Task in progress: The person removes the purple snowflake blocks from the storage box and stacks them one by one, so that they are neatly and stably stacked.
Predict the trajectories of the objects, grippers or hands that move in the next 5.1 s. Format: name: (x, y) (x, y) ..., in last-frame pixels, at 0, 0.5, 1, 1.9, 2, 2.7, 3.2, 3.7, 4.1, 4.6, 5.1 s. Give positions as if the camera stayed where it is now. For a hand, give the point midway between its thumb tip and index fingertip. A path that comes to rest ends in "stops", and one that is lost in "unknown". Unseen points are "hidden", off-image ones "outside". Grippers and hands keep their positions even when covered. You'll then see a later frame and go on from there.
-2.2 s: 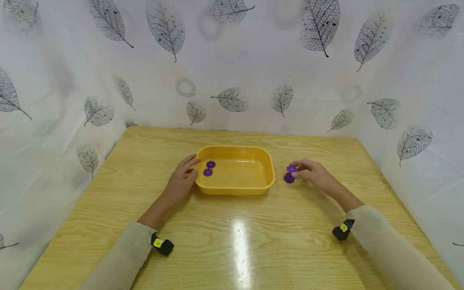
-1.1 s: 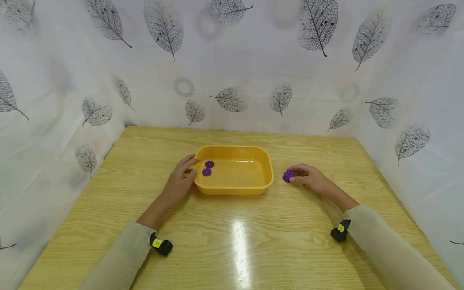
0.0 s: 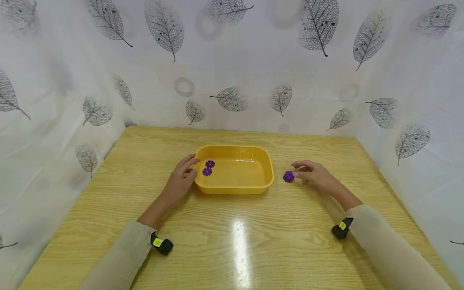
right hand: (293, 169) (282, 153) (255, 150) (218, 158) (215, 160) (208, 169) (206, 173) stops

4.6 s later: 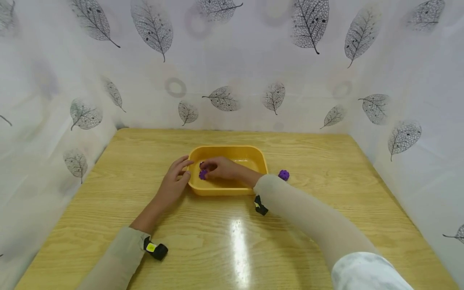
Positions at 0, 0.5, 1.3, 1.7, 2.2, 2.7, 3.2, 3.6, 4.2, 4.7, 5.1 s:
purple snowflake block: (204, 174) (205, 174) (213, 159) (229, 156) (257, 153) (278, 160) (285, 167) (285, 171) stops
right hand: (202, 173) (201, 176) (212, 160) (227, 158) (256, 153) (278, 160) (286, 167) (286, 171) (285, 173) (286, 173) (290, 164)

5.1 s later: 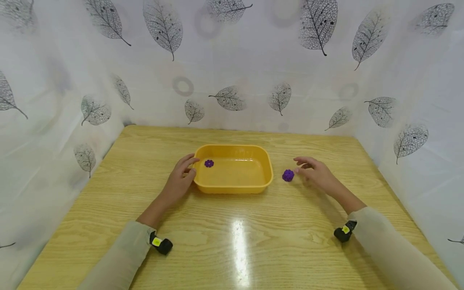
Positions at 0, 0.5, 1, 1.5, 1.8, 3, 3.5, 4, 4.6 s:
right hand: (295, 164) (274, 149) (241, 147) (217, 152) (209, 156) (210, 168) stops

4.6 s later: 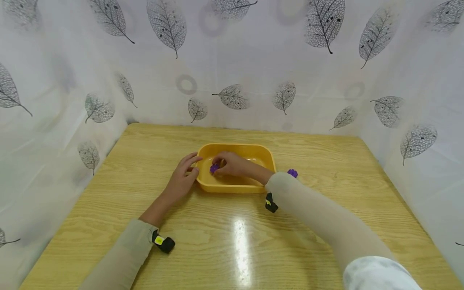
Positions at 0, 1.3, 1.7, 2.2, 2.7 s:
purple snowflake block: (215, 168) (274, 157) (289, 164) (294, 170) (293, 173)
right hand: (214, 169) (272, 158) (289, 164) (294, 170) (293, 172)

